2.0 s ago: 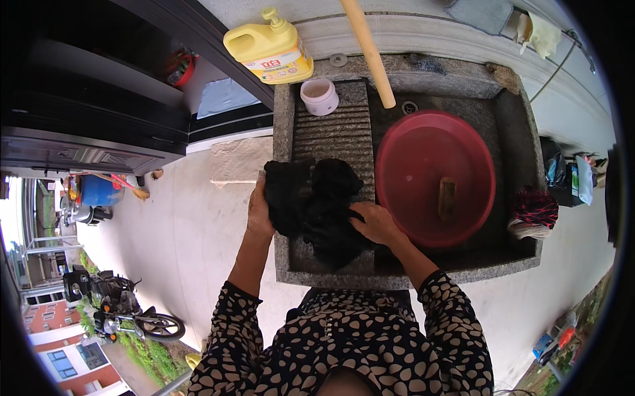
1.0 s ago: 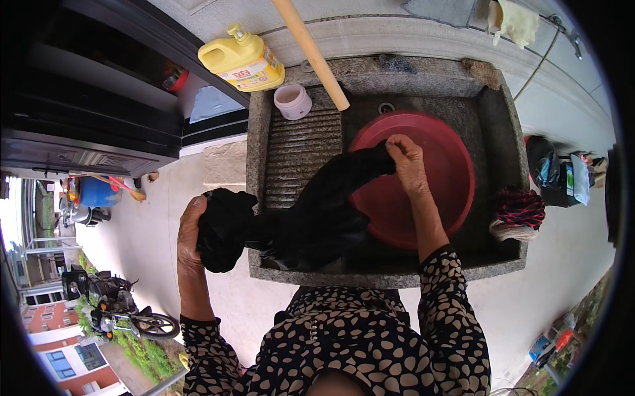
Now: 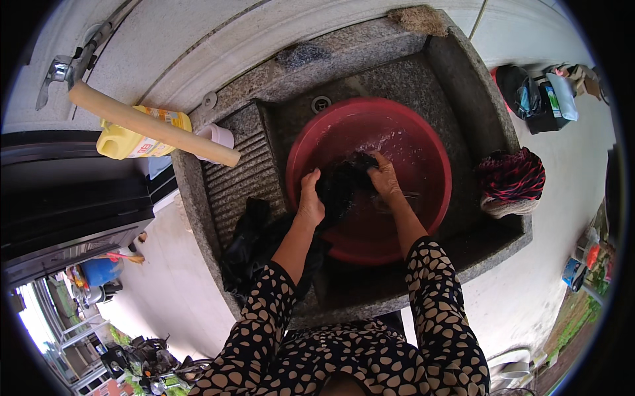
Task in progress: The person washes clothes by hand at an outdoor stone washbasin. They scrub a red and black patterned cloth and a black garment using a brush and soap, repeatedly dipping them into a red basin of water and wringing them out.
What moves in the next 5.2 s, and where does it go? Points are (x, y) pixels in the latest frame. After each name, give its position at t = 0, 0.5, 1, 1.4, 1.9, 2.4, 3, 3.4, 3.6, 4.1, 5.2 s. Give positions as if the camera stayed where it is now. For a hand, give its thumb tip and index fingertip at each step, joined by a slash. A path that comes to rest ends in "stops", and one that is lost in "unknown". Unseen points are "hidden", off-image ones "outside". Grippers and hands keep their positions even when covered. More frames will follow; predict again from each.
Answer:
black garment: (293, 233) (257, 254) (283, 248) (291, 253) (299, 252) (298, 252) (286, 247) (268, 260) (269, 255) (268, 255) (264, 258)
wooden scrub brush: (396, 197) (396, 197) (391, 175) (386, 156) (391, 158) (294, 159) (232, 166) stops
left hand: (316, 169)/(326, 174) (288, 185)/(311, 183) (331, 202)/(319, 198) (349, 232)/(349, 214) (359, 232)/(359, 221) (366, 233)/(365, 221) (330, 200)/(325, 192) (298, 189)/(322, 184) (304, 192)/(325, 187) (311, 197)/(327, 197) (304, 188)/(321, 186)
right hand: (368, 167)/(367, 154) (279, 185)/(290, 193) (379, 191)/(402, 171) (376, 149)/(391, 133) (394, 145)/(398, 134) (303, 148)/(307, 134) (378, 180)/(377, 169) (299, 227)/(305, 225) (288, 231)/(301, 232) (310, 190)/(319, 196) (294, 191)/(305, 203)

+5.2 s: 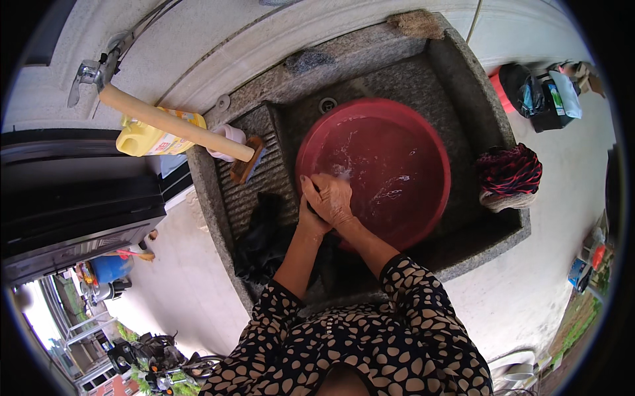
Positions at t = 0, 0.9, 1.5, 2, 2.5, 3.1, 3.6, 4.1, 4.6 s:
black garment: (275, 247) (271, 244) (273, 246) (286, 238) (279, 247) (279, 253) (272, 248) (330, 208) (342, 206)
left hand: (313, 183)/(329, 182) (303, 180)/(321, 180) (324, 191)/(337, 191) (319, 177)/(327, 180) (325, 185)/(341, 186) (335, 254)/(333, 233) (325, 282)/(324, 258) (330, 235)/(323, 220) (335, 177)/(334, 168)
right hand: (303, 185)/(313, 197) (318, 211)/(311, 206) (306, 193)/(308, 190) (379, 167)/(377, 158) (324, 175)/(330, 178) (346, 201)/(342, 195) (340, 134)/(338, 124) (401, 184)/(404, 179) (391, 182)/(393, 171)

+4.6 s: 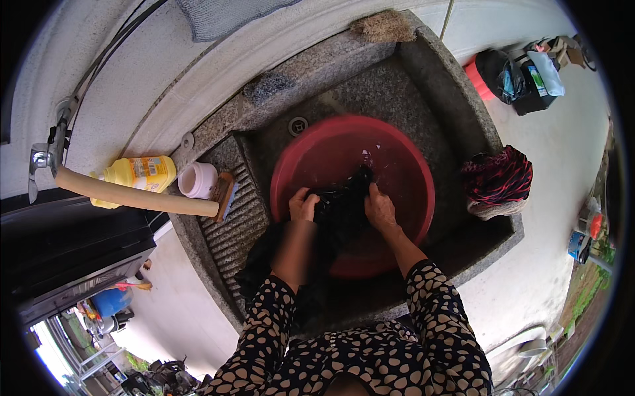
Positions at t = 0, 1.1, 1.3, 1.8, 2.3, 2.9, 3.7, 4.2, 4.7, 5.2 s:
black garment: (327, 228) (326, 265) (330, 229) (332, 239) (332, 251) (336, 231) (334, 231) (332, 237) (332, 253) (331, 232)
left hand: (317, 200)/(315, 189) (307, 207)/(327, 204) (298, 196)/(318, 194) (291, 191)/(311, 188) (296, 211)/(313, 204) (326, 217)/(318, 201) (319, 211)/(318, 206) (289, 208)/(307, 202) (303, 201)/(320, 197) (292, 187)/(308, 185)
right hand: (375, 197)/(377, 185) (298, 212)/(309, 219) (375, 154)/(378, 157) (287, 252)/(286, 245) (280, 230)/(291, 235) (351, 195)/(349, 179) (372, 186)/(370, 177) (285, 250)/(285, 240) (280, 226)/(296, 232) (330, 185)/(331, 169)

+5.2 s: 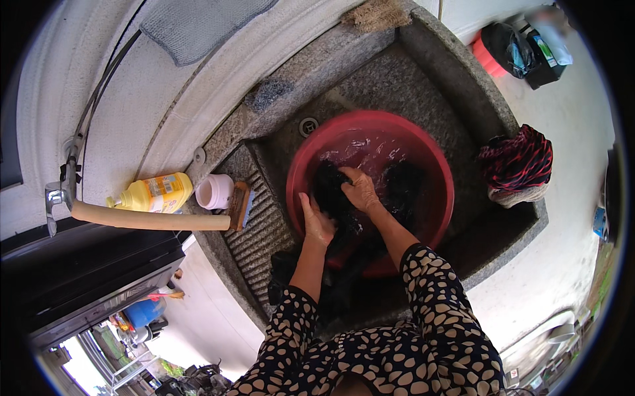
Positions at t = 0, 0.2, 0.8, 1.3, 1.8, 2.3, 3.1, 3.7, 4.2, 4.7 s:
black garment: (347, 233) (343, 235) (346, 232) (326, 259) (358, 198) (363, 205) (370, 216) (357, 200) (364, 210) (364, 210)
left hand: (302, 194)/(320, 189) (291, 211)/(315, 196) (299, 224)/(292, 208) (277, 266)/(265, 261) (334, 213)/(317, 197) (332, 198)/(330, 191) (305, 211)/(327, 202) (304, 206)/(308, 196) (338, 201)/(330, 188) (300, 231)/(322, 218)
right hand: (340, 187)/(339, 170) (301, 257)/(296, 243) (409, 193)/(406, 186) (351, 231)/(345, 218) (380, 191)/(384, 163) (384, 175)/(381, 160) (289, 216)/(300, 210) (382, 159)/(385, 140) (373, 169)/(369, 153) (299, 262)/(307, 251)

